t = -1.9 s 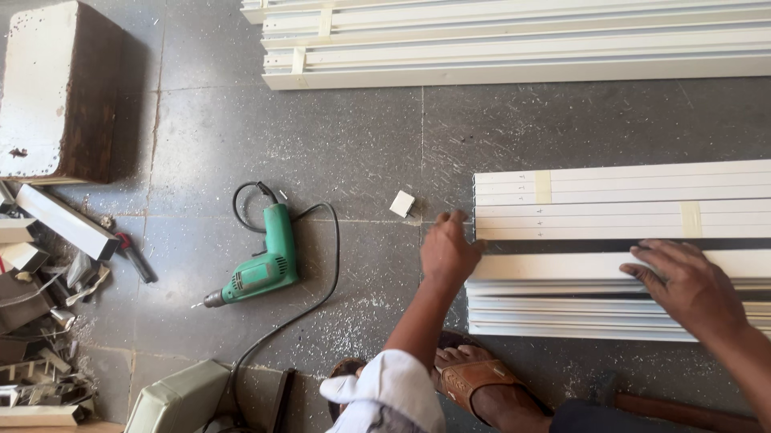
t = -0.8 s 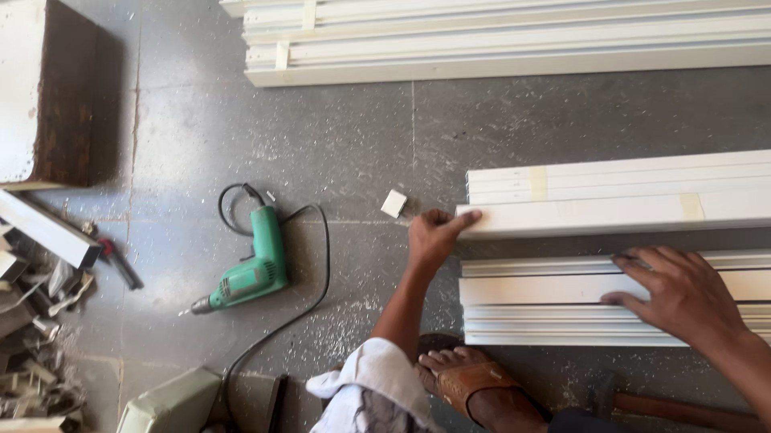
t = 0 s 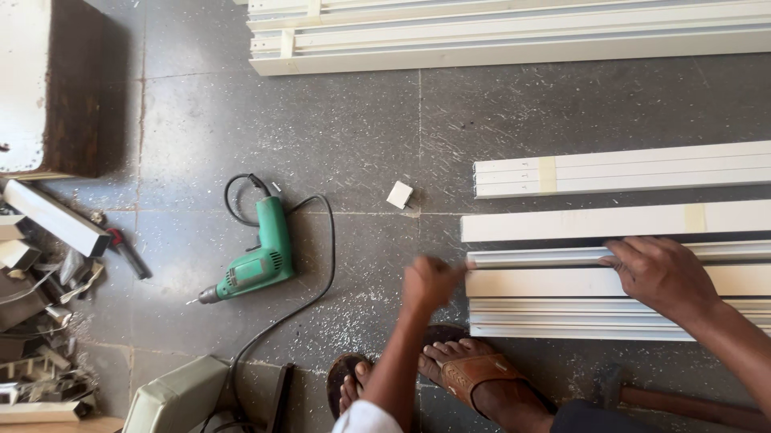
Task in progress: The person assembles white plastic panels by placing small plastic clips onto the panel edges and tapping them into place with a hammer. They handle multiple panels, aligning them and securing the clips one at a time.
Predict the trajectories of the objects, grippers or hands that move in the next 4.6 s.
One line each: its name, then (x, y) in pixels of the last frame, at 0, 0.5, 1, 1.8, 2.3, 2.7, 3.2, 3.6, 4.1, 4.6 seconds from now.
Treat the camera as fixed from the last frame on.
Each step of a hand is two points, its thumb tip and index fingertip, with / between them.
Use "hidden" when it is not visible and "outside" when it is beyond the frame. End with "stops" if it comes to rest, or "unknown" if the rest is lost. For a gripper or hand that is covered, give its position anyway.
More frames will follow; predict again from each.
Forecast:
white panel bundle taped near its end: (622, 170) (622, 170) (622, 170) (624, 177) (610, 181) (602, 202) (589, 148) (580, 154) stops
white panel bundle with flat tape band: (617, 223) (617, 223) (617, 223) (617, 223) (617, 223) (595, 241) (590, 186) stops
white panel bundle with crumpled tape: (617, 271) (619, 268) (621, 273) (619, 280) (619, 280) (609, 283) (597, 226) stops
white grooved panel bundle: (619, 319) (619, 319) (619, 319) (619, 319) (619, 319) (606, 323) (597, 263) (597, 272) stops
small white plastic clip: (400, 195) (400, 195) (400, 195) (400, 195) (406, 204) (410, 210) (445, 253) (466, 272) (471, 274) (477, 278)
wooden-handled hammer: (666, 402) (666, 402) (666, 402) (666, 402) (666, 402) (666, 402) (666, 402) (666, 402) (651, 402) (601, 360)
left hand: (472, 259)/(454, 279) (472, 269)/(466, 285) (462, 249)/(444, 220) (477, 204)/(478, 154) (408, 176)/(397, 162) (406, 205)/(399, 201) (446, 256)/(449, 237) (474, 273)/(472, 259) (476, 281)/(475, 262) (474, 281)/(477, 262)
right hand: (614, 262)/(610, 249) (614, 257)/(613, 249) (609, 278)/(617, 257) (622, 227)/(637, 189) (652, 171)/(651, 160) (612, 289)/(632, 213) (544, 290)/(558, 218) (560, 374)/(575, 323) (649, 420)/(653, 391) (618, 398)/(628, 381)

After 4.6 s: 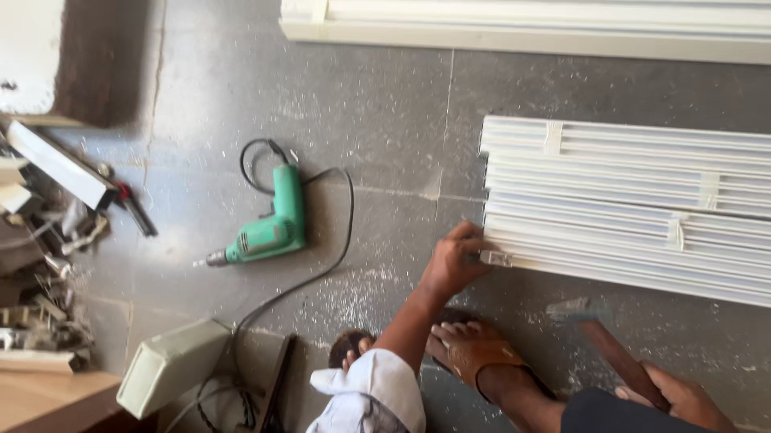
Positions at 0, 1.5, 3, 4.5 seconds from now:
wooden-handled hammer: (611, 349) (572, 296) (575, 279) (580, 286)
right hand: (618, 389)/(629, 373) (579, 325)/(591, 340) (568, 319)/(584, 332) (575, 317)/(593, 341)

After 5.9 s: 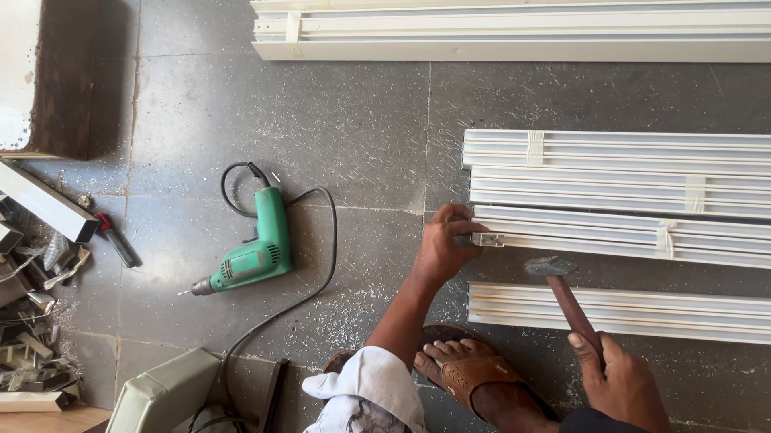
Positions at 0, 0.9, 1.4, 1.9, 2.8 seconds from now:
wooden-handled hammer: (572, 309) (544, 284) (559, 281) (564, 289) (557, 295)
left hand: (484, 247)/(486, 226) (486, 252)/(480, 227) (488, 265)/(481, 239) (487, 252)/(484, 230) (487, 251)/(486, 232)
right hand: (575, 336)/(589, 365) (544, 313)/(568, 328) (556, 306)/(574, 336) (563, 315)/(582, 349) (555, 320)/(576, 353)

